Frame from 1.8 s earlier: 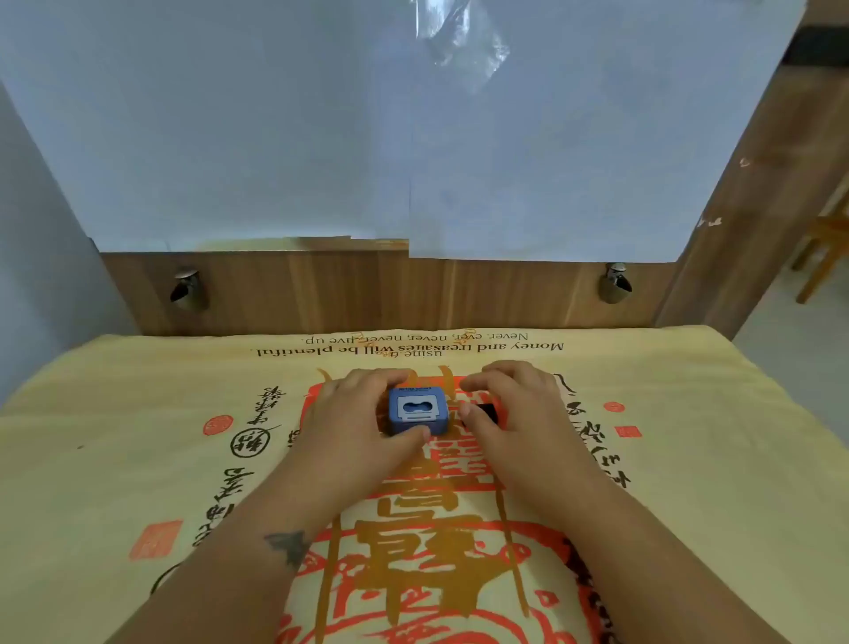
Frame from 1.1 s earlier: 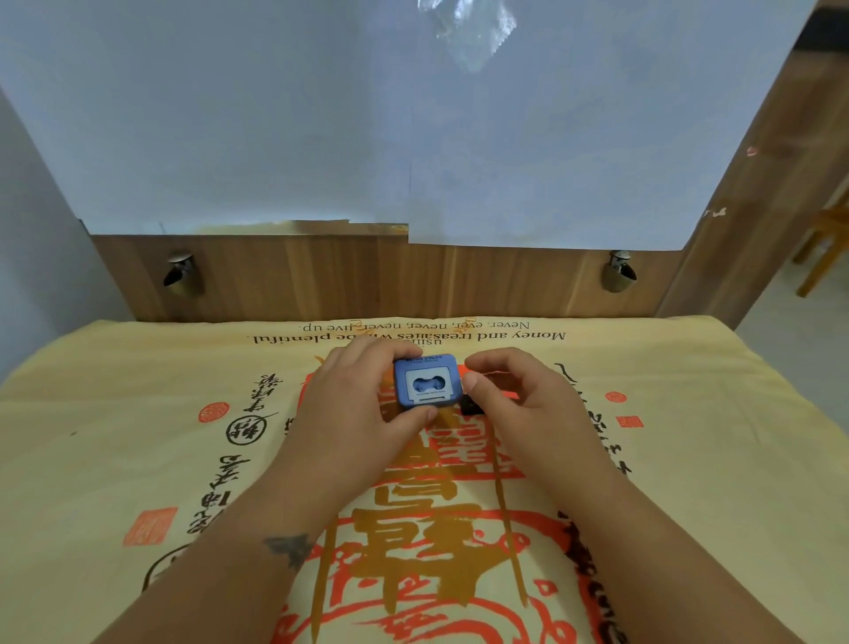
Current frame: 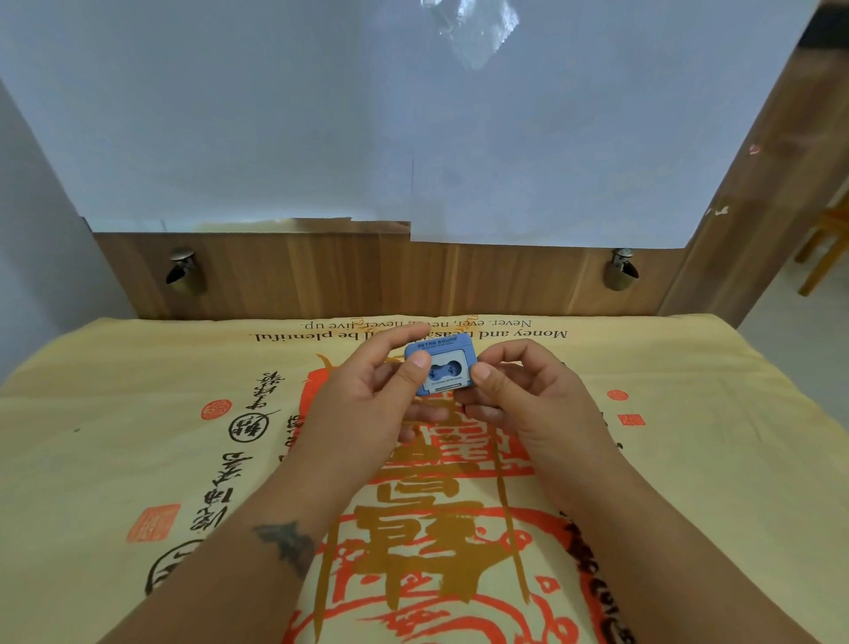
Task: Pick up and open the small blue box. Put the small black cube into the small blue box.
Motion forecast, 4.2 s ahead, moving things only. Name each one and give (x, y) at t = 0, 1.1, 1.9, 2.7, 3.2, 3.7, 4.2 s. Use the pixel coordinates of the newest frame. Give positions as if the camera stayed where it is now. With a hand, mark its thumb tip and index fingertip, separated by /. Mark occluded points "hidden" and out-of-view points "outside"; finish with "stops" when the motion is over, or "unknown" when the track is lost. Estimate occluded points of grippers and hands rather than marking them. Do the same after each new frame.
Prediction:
small blue cassette-player box: (442, 364) (440, 368) (440, 360) (414, 339) stops
small black cassette-shaped block: hidden hidden hidden (478, 401) (482, 401) (478, 380) (476, 363)
left hand: (424, 346)/(437, 321) (421, 355)/(435, 325) (425, 358)/(429, 320) (435, 373)/(398, 298) (433, 375)/(392, 298) (429, 375)/(391, 301) (437, 381)/(395, 303)
right hand: (475, 365)/(474, 361) (472, 369)/(470, 370) (477, 360)/(474, 356) (492, 389)/(480, 370) (487, 398)/(478, 377) (491, 378)/(481, 365) (483, 377)/(479, 352)

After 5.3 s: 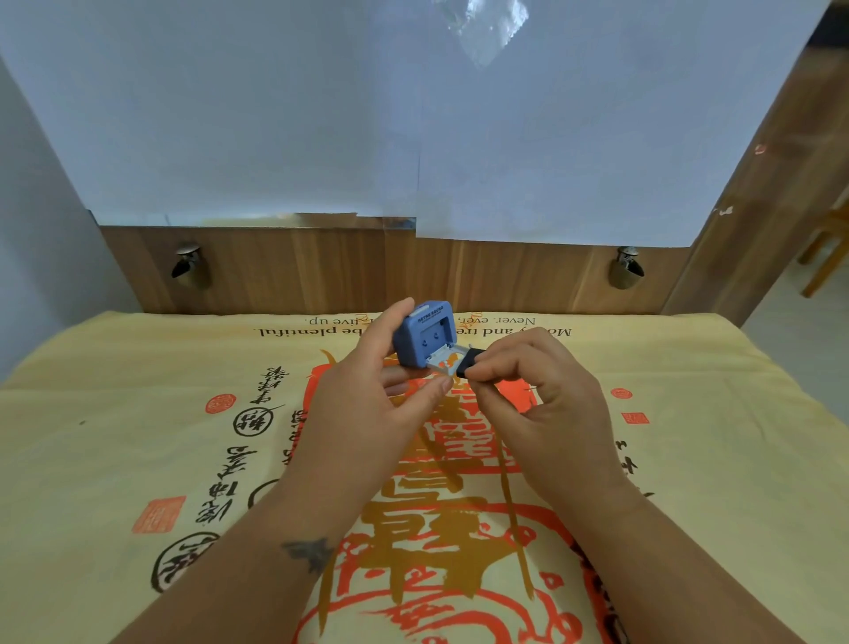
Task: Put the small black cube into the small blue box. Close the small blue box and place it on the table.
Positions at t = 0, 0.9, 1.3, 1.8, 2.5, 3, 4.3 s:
small blue cassette-player box: (426, 333) (425, 331) (427, 332) (432, 338) (446, 345) (452, 360) (456, 371)
small black cassette-shaped block: (470, 363) (461, 360) (460, 361) (452, 366) (462, 357) (460, 369) (458, 380)
left hand: (453, 382)/(414, 294) (456, 384)/(415, 290) (457, 386)/(415, 292) (466, 390)/(425, 294) (457, 366)/(446, 314) (441, 359)/(453, 327) (439, 358)/(452, 336)
right hand: (477, 378)/(469, 370) (483, 371)/(472, 352) (480, 372)/(465, 355) (472, 377)/(452, 349) (479, 356)/(483, 315) (494, 352)/(467, 331) (485, 359)/(462, 351)

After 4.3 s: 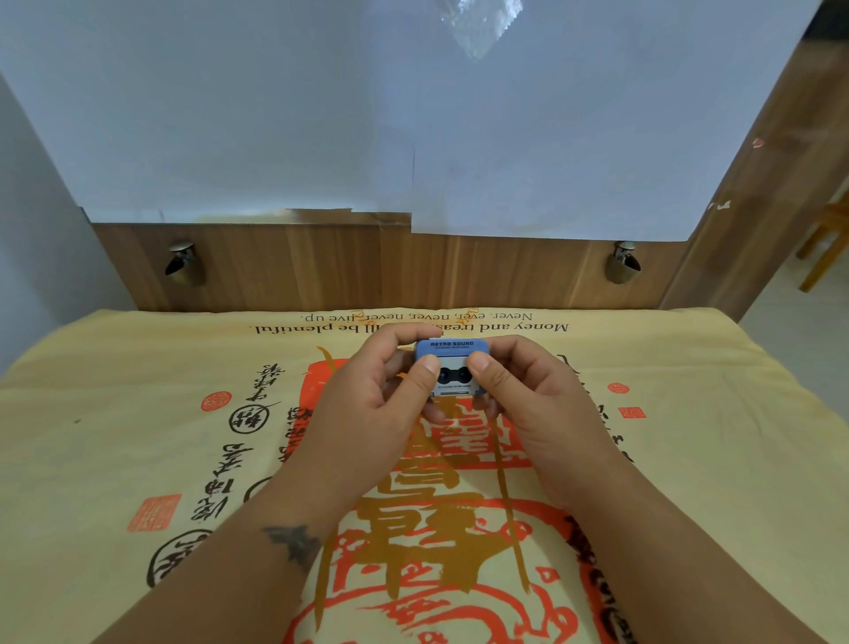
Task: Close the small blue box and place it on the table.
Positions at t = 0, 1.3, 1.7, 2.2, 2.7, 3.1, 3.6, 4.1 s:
small blue cassette-player box: (451, 367) (440, 364) (437, 370) stops
small black cassette-shaped block: (454, 376) (440, 378) (436, 385) stops
left hand: (434, 353)/(447, 331) (421, 365)/(426, 325) (415, 372)/(415, 336) (414, 372)/(413, 336) (415, 365)/(416, 333) (415, 364)/(422, 341) stops
right hand: (480, 354)/(457, 347) (474, 362)/(467, 325) (468, 373)/(461, 331) (463, 379)/(460, 333) (445, 386)/(436, 339) (436, 389)/(429, 348) (437, 394)/(428, 350) (435, 397)/(429, 352)

